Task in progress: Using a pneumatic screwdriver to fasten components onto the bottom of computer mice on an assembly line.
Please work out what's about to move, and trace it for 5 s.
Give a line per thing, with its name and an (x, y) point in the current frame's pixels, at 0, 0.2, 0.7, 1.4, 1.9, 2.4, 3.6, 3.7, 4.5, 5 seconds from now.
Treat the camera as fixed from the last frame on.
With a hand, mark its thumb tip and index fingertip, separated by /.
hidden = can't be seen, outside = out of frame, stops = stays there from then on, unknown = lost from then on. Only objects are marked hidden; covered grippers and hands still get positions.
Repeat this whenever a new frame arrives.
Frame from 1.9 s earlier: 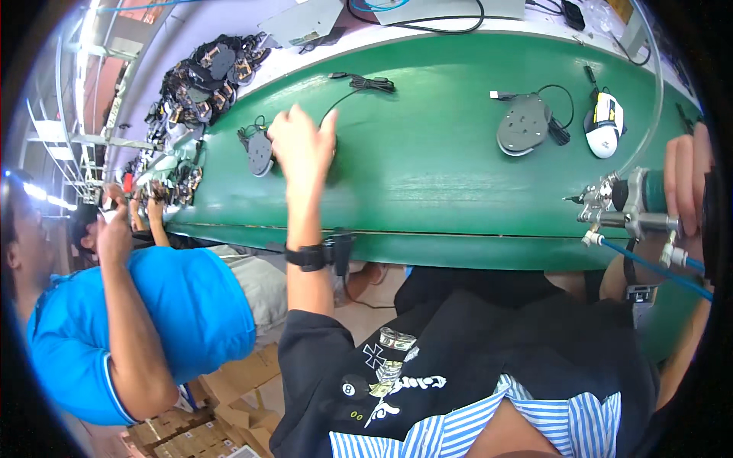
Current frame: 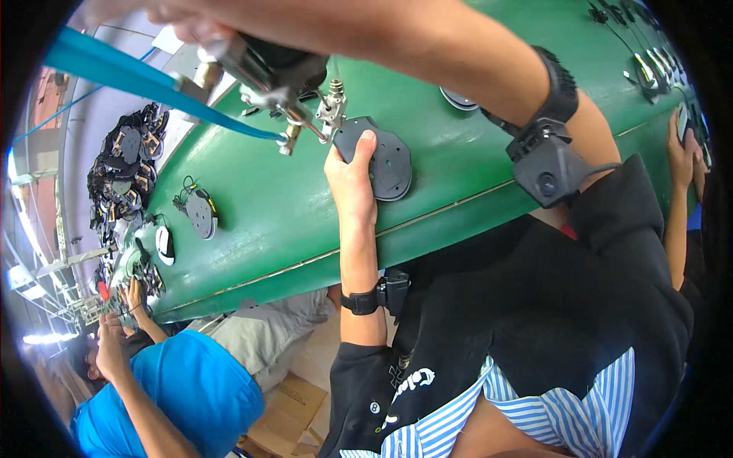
green pneumatic screwdriver: hidden (295, 94) (295, 91) (223, 48) (233, 48) (288, 121) (428, 72) (426, 73) (399, 138) outside
wired mouse with grey underside: (379, 158) (379, 157) (385, 152) (395, 157) (396, 159) (397, 151) (443, 138) (441, 138) (438, 166) (463, 156)
left hand: (368, 132)/(365, 130) (370, 131)/(367, 128) (371, 130)/(369, 127) (329, 135)/(341, 123) (333, 137)/(345, 125) (335, 132)/(347, 118) (347, 123)/(364, 114) (348, 122)/(365, 113) (321, 138)/(334, 126) (323, 133)/(334, 118)

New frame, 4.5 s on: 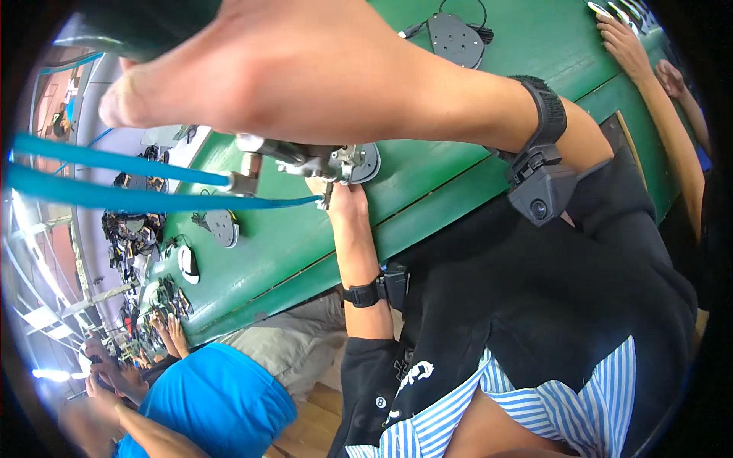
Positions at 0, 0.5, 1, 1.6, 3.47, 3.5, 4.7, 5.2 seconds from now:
green pneumatic screwdriver: (281, 151) (227, 37) (306, 92) outside (133, 51) (134, 51) (103, 69) (64, 79)
wired mouse with grey underside: (362, 160) (368, 160) (365, 142) (369, 71) stops
wired mouse with grey underside: (222, 227) (222, 227) (222, 227) (222, 227) (322, 147) (322, 146) (331, 187) (314, 155)
left hand: (307, 152)/(318, 139) (307, 147)/(318, 131) (302, 135)/(321, 125) (200, 222)/(193, 241) (289, 172)/(312, 159) (289, 172)/(312, 159) (229, 265)/(224, 250) (276, 176)/(298, 154)
right hand: (124, 105)/(145, 92) (197, 96)/(210, 79) (131, 59)/(171, 33) (107, 57)/(138, 43) (124, 127)/(147, 105) (124, 125)/(147, 102) (111, 141)/(139, 115) (78, 165)/(106, 125)

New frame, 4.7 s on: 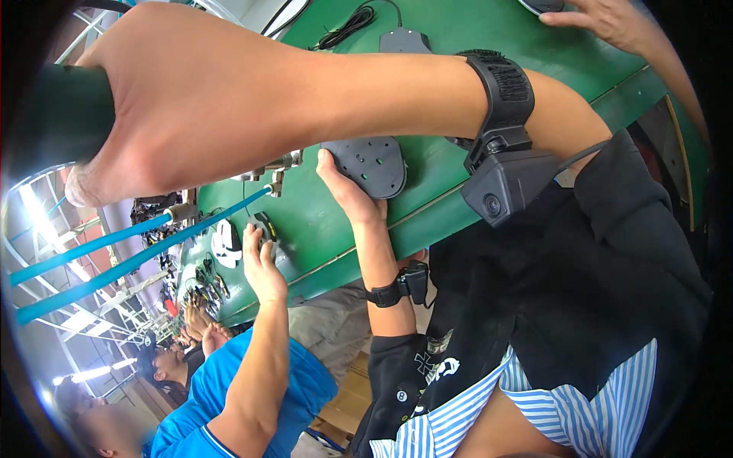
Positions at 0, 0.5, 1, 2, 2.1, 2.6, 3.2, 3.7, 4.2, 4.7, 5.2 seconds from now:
green pneumatic screwdriver: (74, 114) (36, 144) (52, 196) (107, 212) (59, 181) (71, 93) (91, 134) (56, 181) (97, 185) (46, 169) (69, 170)
wired mouse with grey underside: (369, 163) (359, 164) (357, 181) (366, 189) (360, 179) (345, 161) (350, 170) (351, 173) (353, 176) (354, 179) (341, 140)
wired mouse with grey underside: (263, 231) (263, 231) (263, 231) (263, 231) (263, 231) (263, 231) (263, 231) (263, 231) (263, 231) (263, 231) (290, 232)
left hand: (267, 247)/(261, 232) (307, 157)/(329, 131) (296, 166)/(313, 131) (307, 162)/(318, 134) (302, 157)/(317, 128) (299, 161)/(324, 130) (297, 168)/(321, 134) (295, 169)/(306, 140) (303, 168)/(313, 139) (307, 166)/(305, 150) (280, 214)/(277, 221)
right hand: (106, 189)/(133, 143) (80, 222)/(100, 165) (109, 272)/(120, 216) (150, 262)/(155, 229) (108, 246)/(117, 203) (111, 183)/(152, 138) (140, 219)/(144, 171) (123, 268)/(135, 213) (161, 253)/(176, 209) (136, 270)/(143, 219) (149, 238)/(169, 200)

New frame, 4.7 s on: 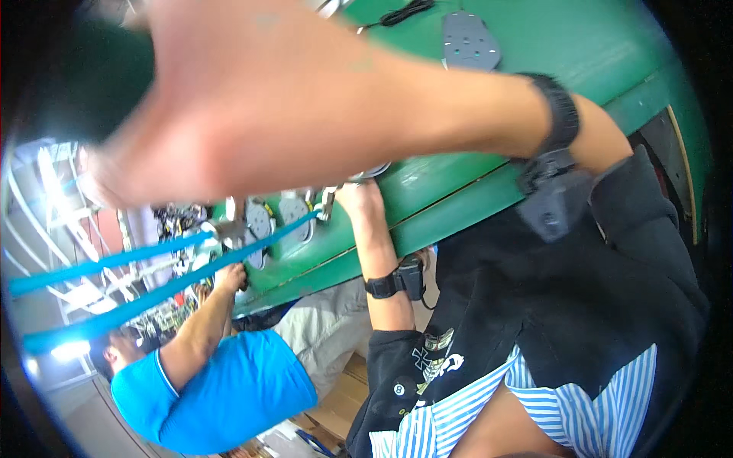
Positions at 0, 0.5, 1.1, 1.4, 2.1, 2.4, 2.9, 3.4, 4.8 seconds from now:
green pneumatic screwdriver: (97, 80) (117, 87) (138, 133) (152, 135) (89, 172) (128, 205) (147, 265) (150, 261) (164, 202)
wired mouse with grey underside: (371, 171) (361, 140) (348, 104) stops
wired mouse with grey underside: (298, 215) (303, 216) (358, 196) (350, 196) (348, 209) (348, 221) (350, 259) (349, 254) hidden
left hand: (327, 154)/(327, 139) (297, 202)/(292, 210) (353, 181)/(357, 179) (357, 179)/(359, 176) (359, 181)/(361, 178) (360, 182)/(359, 173) (356, 186)/(356, 178) (358, 188)/(359, 178) (345, 184)/(349, 173)
right hand: (152, 183)/(170, 146) (172, 161)/(196, 137) (174, 188)/(190, 162) (178, 192)/(187, 167) (142, 230)/(157, 197) (168, 247)/(175, 220) (193, 294)/(195, 268) (196, 289)/(194, 263) (194, 237)/(203, 220)

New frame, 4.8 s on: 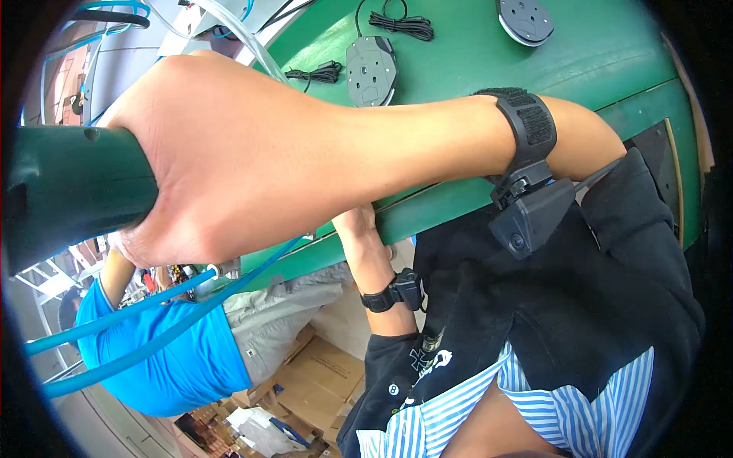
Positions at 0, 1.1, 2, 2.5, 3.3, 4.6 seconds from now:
green pneumatic screwdriver: (97, 181) (46, 108) outside outside (99, 10) hidden
wired mouse with grey underside: hidden hidden (303, 69) (301, 77) (316, 106) hidden
wired mouse with grey underside: (228, 195) (228, 195) (228, 195) (228, 195) (228, 195) (247, 155)
left hand: (334, 161)/(336, 150) (253, 85)/(256, 78) (280, 85)/(288, 82) (280, 91)/(289, 87) (287, 105)/(289, 98) (214, 132)/(198, 148)
right hand: (146, 241)/(160, 210) (63, 121)/(81, 108) (122, 2)/outside (123, 17)/(128, 13) (105, 56)/(117, 46) unknown

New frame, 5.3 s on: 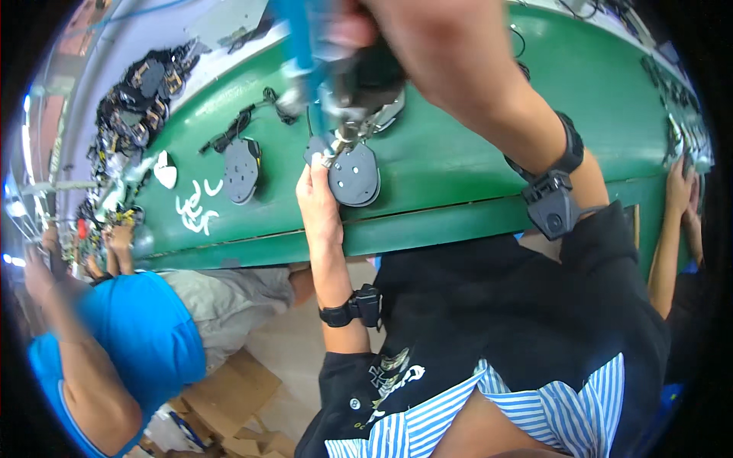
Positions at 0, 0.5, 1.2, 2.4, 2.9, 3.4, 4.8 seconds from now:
green pneumatic screwdriver: (361, 74) (382, 104) (390, 125) (340, 175) (307, 191) (486, 123) (249, 196)
wired mouse with grey underside: (349, 172) (318, 180) (319, 187) (289, 187) (290, 187) (276, 195) (262, 197)
left hand: (318, 156)/(333, 150) (333, 155)/(342, 147) (341, 155)/(348, 146) (321, 162)/(336, 159) (322, 163)/(337, 163) (314, 170)/(327, 159) (303, 174)/(315, 168)
right hand: outside outside outside (224, 230)/(336, 244) (201, 240)/(246, 225) unknown

